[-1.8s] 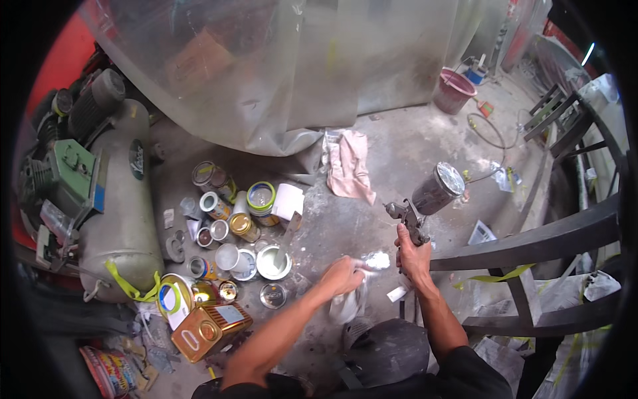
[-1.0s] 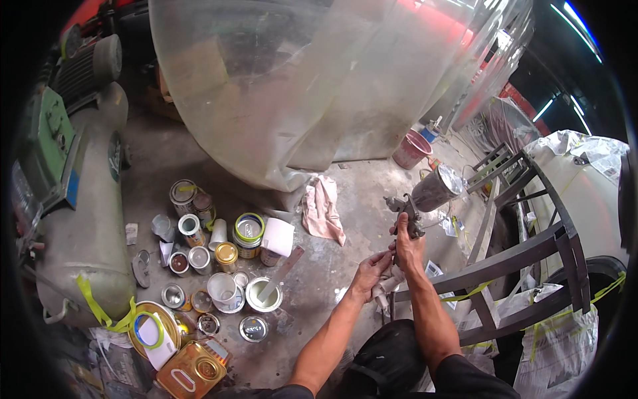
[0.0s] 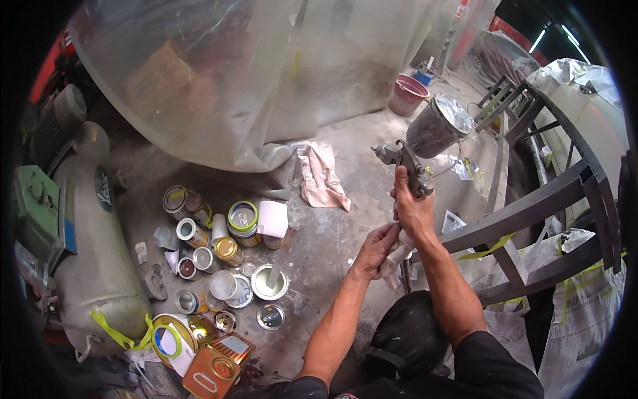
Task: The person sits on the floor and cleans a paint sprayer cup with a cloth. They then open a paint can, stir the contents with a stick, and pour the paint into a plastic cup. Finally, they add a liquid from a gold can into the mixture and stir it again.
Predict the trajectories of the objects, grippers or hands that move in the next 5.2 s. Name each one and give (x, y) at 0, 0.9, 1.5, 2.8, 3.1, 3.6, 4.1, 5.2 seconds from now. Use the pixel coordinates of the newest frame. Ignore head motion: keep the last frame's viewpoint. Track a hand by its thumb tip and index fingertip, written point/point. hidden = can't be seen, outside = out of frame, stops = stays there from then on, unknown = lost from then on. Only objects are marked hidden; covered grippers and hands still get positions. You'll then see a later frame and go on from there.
metal paint spray gun with cup: (420, 148) (409, 149) (404, 156) (412, 152) (412, 152) stops
round metal sprayer cup lid: (454, 114) (437, 112) (433, 122) (446, 114) (447, 115) (446, 114) (433, 114) (444, 109)
right hand: (398, 166)/(397, 197) (388, 171)/(392, 197) (393, 169)/(381, 184) (410, 165)/(391, 186) (406, 166)/(391, 191) (408, 163)/(392, 190) (384, 168)/(386, 187) (392, 166)/(391, 190)

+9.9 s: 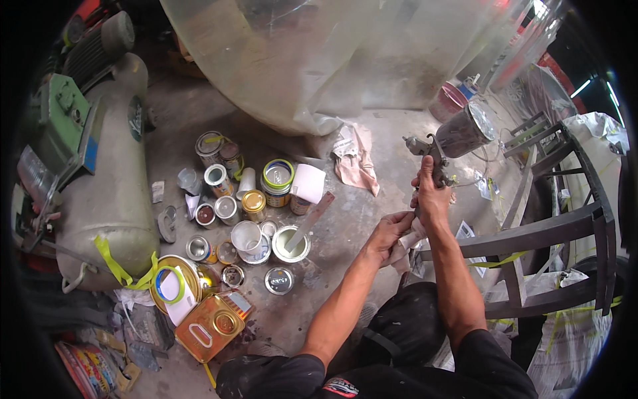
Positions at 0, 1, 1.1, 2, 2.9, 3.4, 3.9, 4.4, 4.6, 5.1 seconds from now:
metal paint spray gun with cup: (446, 146) (446, 145) (446, 145) (428, 198) (399, 262) (408, 223) (381, 233) (382, 230) (340, 236) (304, 299)
round metal sprayer cup lid: (481, 122) (482, 120) (482, 120) (443, 170) hidden hidden hidden hidden (396, 258) (355, 268)
long dark air hose: hidden hidden hidden (458, 192) (434, 203) (438, 201) (438, 215) (440, 225) (450, 228) (437, 215)
left hand: (412, 213)/(420, 216) (410, 213)/(419, 217) (409, 213)/(419, 217) (373, 252)/(366, 242) (360, 229)/(354, 235) (389, 235)/(379, 224) (372, 241)/(359, 230) (395, 250)/(372, 209) (364, 255)/(350, 212) (300, 319)/(300, 271)
right hand: (425, 157)/(417, 177) (425, 157)/(417, 179) (425, 157)/(417, 179) (407, 222)/(407, 231) (388, 289)/(395, 279) (422, 234)/(392, 244) (395, 245)/(379, 262) (362, 269)/(354, 260) (341, 296)/(325, 273) (350, 287)/(348, 265)

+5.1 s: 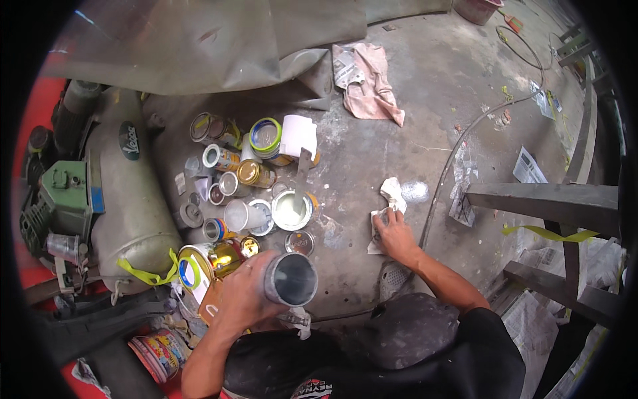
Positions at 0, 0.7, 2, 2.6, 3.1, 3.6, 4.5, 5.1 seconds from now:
metal paint spray gun with cup: (286, 283) (273, 274) (329, 272) (343, 276) (331, 270) (344, 267) (295, 260) (317, 268)
white cleaning cloth: (388, 212) (362, 219) hidden hidden hidden hidden (399, 198) (299, 234)
round metal sprayer cup lid: (385, 219) (394, 176) stops
long dark air hose: (444, 172) (432, 177) (438, 167) stops
left hand: (286, 303)/(276, 255) (281, 291)/(263, 242) (318, 286)/(321, 236) (326, 295)/(332, 241) (319, 290)/(322, 239) (324, 280)/(332, 231) (294, 283)/(280, 231) (313, 292)/(297, 244)
right hand: (380, 242)/(376, 217) (386, 190)/(408, 177) (378, 287)/(371, 277) (377, 278)/(369, 273) (370, 277)/(360, 271) (367, 297)/(338, 276) (401, 239)/(390, 188) (318, 250)/(296, 235)

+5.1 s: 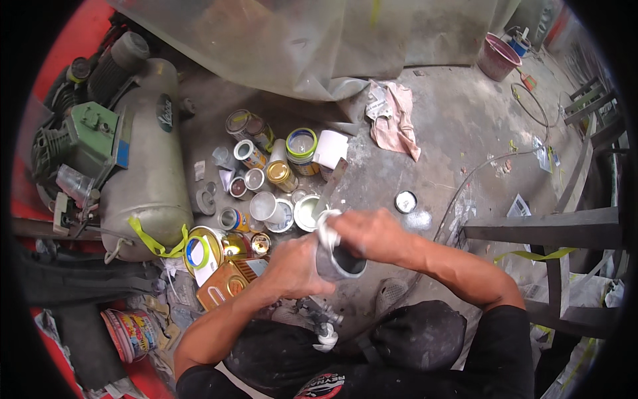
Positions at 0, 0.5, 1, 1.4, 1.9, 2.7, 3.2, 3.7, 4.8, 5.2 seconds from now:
metal paint spray gun with cup: (336, 264) (326, 262) (339, 264) (326, 257) (331, 269) (416, 200) (393, 207) (391, 205) (395, 221) (395, 221)
white cleaning cloth: (328, 229) (404, 211) (382, 264) (353, 254) (382, 252) (486, 176) (406, 206) (442, 206) (430, 196) (395, 209)
round metal sprayer cup lid: (406, 201) (406, 201) (406, 201) (406, 201) (406, 201) (405, 201) (405, 201) (427, 205) (382, 208) (384, 211)
long dark air hose: (465, 182) (465, 182) (465, 182) (465, 182) (465, 182) (466, 194) (468, 175) stops
left hand: (329, 285)/(321, 241) (325, 284)/(324, 235) (339, 281)/(343, 236) (335, 277)/(330, 231) (348, 285)/(351, 237) (406, 229)/(399, 187) (389, 221)/(372, 198) (384, 227)/(357, 208) (368, 189)/(393, 195) (376, 194)/(400, 212)
right hand: (344, 244)/(330, 228) (402, 233)/(397, 208) (382, 301)/(356, 290) (382, 249)/(373, 226) (383, 286)/(376, 276) (480, 187)/(483, 172) (399, 222)/(400, 209) (437, 213)/(433, 203) (432, 211)/(430, 193) (410, 228)/(395, 207)

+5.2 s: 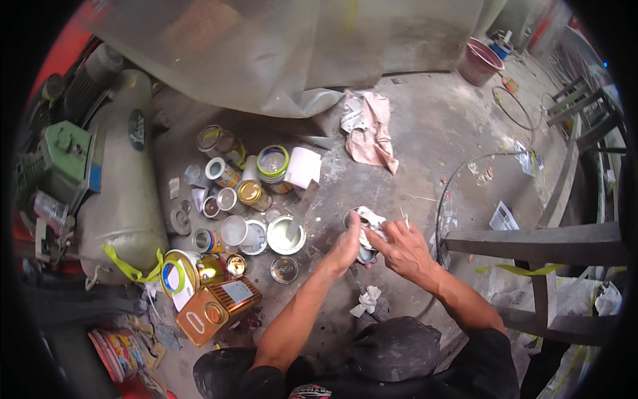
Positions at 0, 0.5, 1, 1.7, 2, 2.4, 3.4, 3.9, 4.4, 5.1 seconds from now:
white cleaning cloth: (369, 229) (403, 231) (372, 236) (362, 243) (364, 248) (385, 235) (409, 228) (368, 210) (375, 215) (360, 218)
round metal sprayer cup lid: (357, 234) (341, 216) (359, 224) (361, 219) (361, 217) (369, 244) (382, 237) (370, 218) (358, 200) hidden
left hand: (349, 215)/(376, 232) (298, 198)/(351, 191) (341, 231)/(362, 202) (344, 208)/(368, 206) (355, 215)/(360, 218) (359, 215)/(364, 207) (357, 218)/(375, 216) (355, 216)/(369, 202) (346, 204)/(347, 186) (335, 207)/(361, 194)
right hand: (386, 249)/(369, 228) (419, 231)/(406, 216) (360, 249)/(373, 231) (357, 260)/(361, 249) (358, 260)/(367, 251) (379, 231)/(382, 216) (404, 224)/(404, 213) (358, 227)/(358, 197) (371, 241)/(358, 234) (380, 207)/(375, 180)

